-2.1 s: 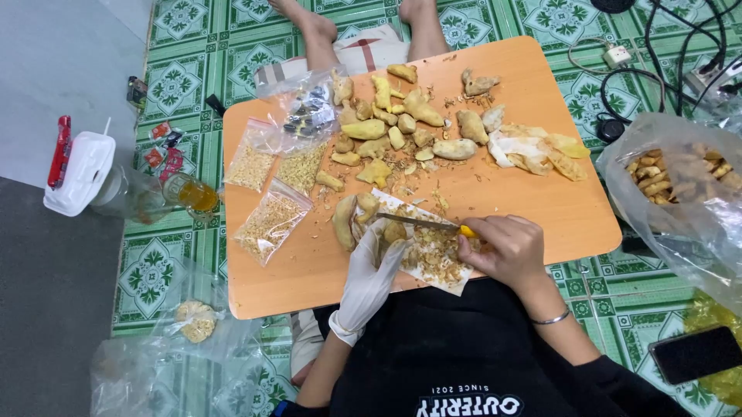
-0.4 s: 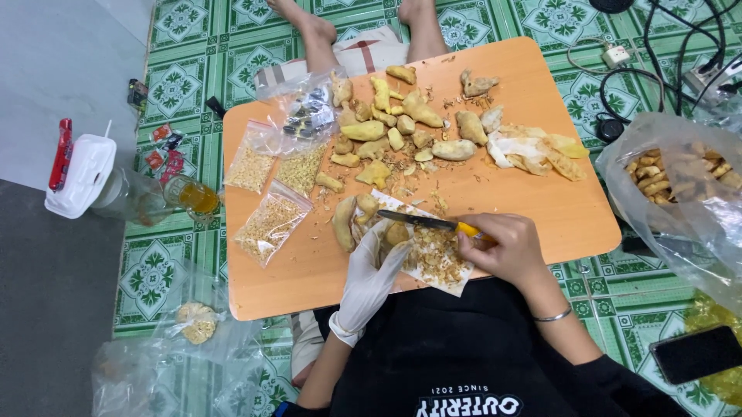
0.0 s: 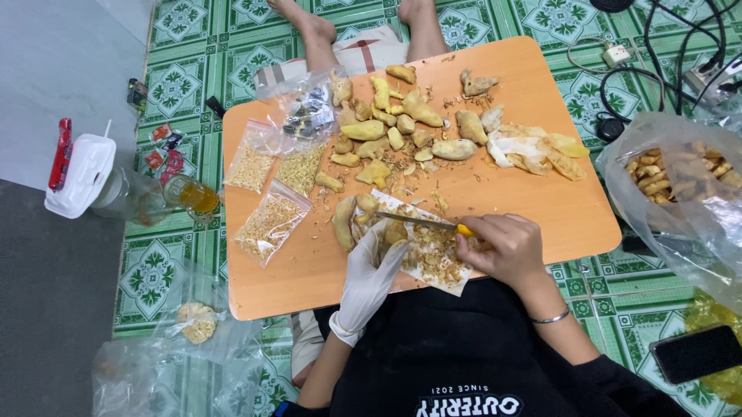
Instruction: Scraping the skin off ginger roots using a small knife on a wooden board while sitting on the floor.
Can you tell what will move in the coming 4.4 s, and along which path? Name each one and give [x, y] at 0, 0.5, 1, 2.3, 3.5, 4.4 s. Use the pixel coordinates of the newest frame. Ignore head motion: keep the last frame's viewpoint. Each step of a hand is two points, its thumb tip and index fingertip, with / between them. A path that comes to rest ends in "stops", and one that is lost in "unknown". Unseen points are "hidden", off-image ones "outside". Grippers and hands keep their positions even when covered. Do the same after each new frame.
knobby ginger root piece: [393, 234] [391, 234] [391, 234] [384, 229] [383, 218] [385, 228]
left hand: [408, 244]/[406, 229] [407, 242]/[405, 230] [407, 240]/[407, 233] [406, 242]/[381, 210] [404, 241]/[375, 203] [402, 242]/[382, 213]

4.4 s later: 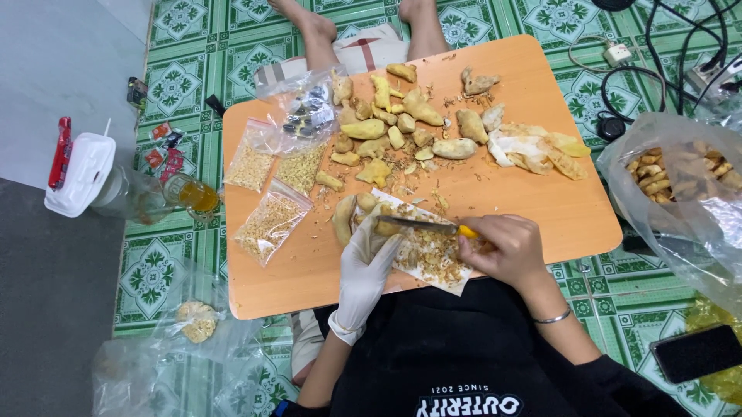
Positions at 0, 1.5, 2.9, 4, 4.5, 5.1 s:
small knife with yellow handle: [442, 228] [439, 227] [440, 226] [464, 190] [445, 210] [437, 222]
left hand: [401, 241]/[382, 212] [403, 245]/[403, 230] [397, 244]/[399, 229] [401, 247]/[401, 227] [404, 239]/[394, 217] [408, 239]/[403, 224]
right hand: [458, 234]/[463, 225] [457, 231]/[463, 223] [456, 233]/[464, 224] [473, 206]/[481, 200] [473, 219]/[463, 206] [463, 226]/[458, 216]

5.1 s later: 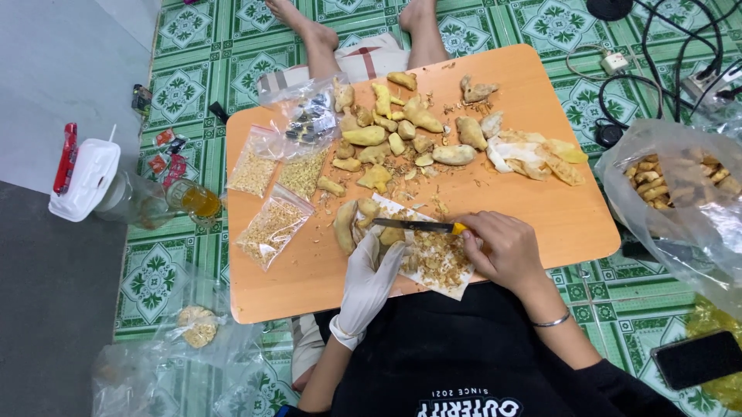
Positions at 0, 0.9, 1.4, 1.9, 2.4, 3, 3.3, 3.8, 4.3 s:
small knife with yellow handle: [438, 227] [440, 227] [440, 224] [450, 216] [439, 221] [439, 234] [439, 231] stops
left hand: [409, 244]/[404, 229] [404, 244]/[407, 238] [401, 244]/[404, 234] [403, 244]/[396, 223] [410, 254]/[410, 236] [403, 251]/[405, 238] [403, 250]/[408, 246] [400, 252]/[409, 248] [397, 253]/[408, 253]

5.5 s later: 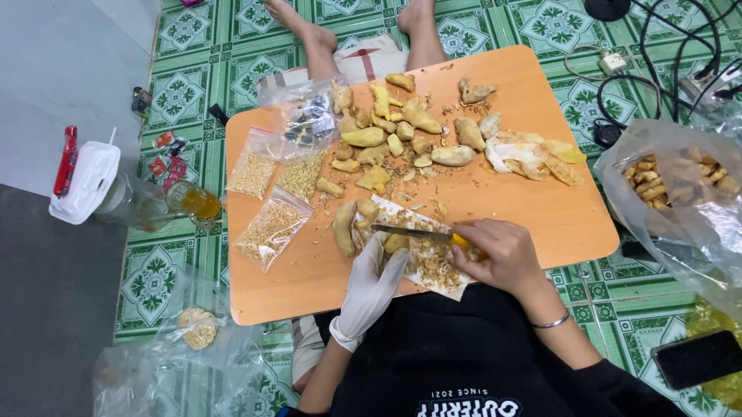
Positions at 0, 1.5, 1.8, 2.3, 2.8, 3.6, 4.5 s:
small knife with yellow handle: [437, 236] [447, 221] [437, 234] [451, 206] [440, 235] stops
left hand: [406, 255]/[403, 233] [411, 254]/[411, 238] [410, 255]/[412, 245] [420, 263]/[414, 237] [423, 262]/[406, 255] stops
right hand: [451, 241]/[455, 231] [460, 230]/[458, 218] [451, 239]/[456, 229] [464, 222]/[467, 212] [453, 239]/[459, 233] stops

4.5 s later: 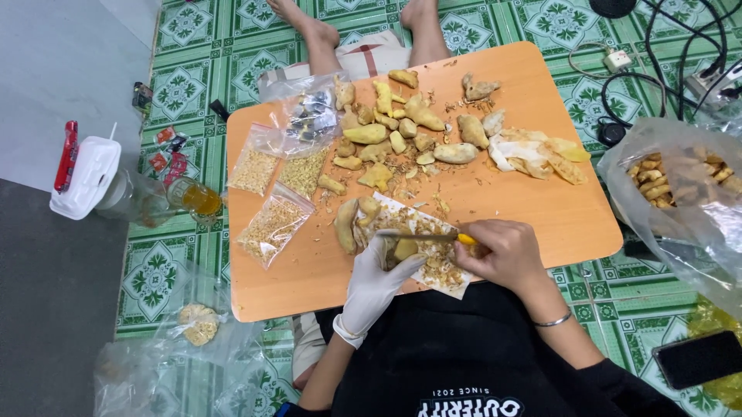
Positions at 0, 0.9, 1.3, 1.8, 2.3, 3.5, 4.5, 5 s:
left hand: [421, 260]/[407, 247] [417, 261]/[412, 232] [417, 263]/[409, 221] [421, 272]/[418, 237] [421, 267]/[413, 227] stops
right hand: [453, 242]/[464, 235] [459, 240]/[464, 236] [460, 241]/[467, 242] [461, 241]/[470, 243] [458, 248]/[468, 247] [456, 252]/[472, 253] [455, 246]/[473, 249] [457, 251]/[477, 254]

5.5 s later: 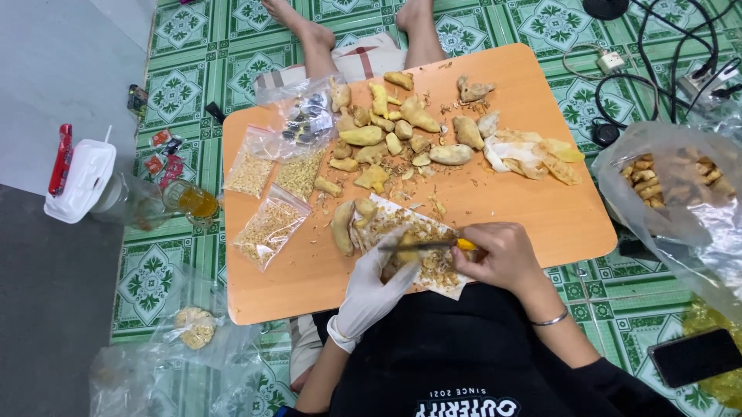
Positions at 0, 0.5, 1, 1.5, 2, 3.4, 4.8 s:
small knife with yellow handle: [443, 243] [453, 219] [446, 230] [442, 241] [446, 236] [508, 289] [432, 241]
left hand: [418, 265]/[409, 227] [419, 263]/[407, 227] [423, 270]/[408, 237] [420, 264]/[406, 233] [419, 257]/[405, 228] [411, 257]/[400, 223] [415, 260]/[409, 242]
right hand: [451, 248]/[473, 254] [462, 227]/[470, 223] [460, 235]/[470, 230] [451, 243]/[462, 237] [457, 237]/[464, 236] [531, 312]/[543, 332] [444, 245]/[453, 238]

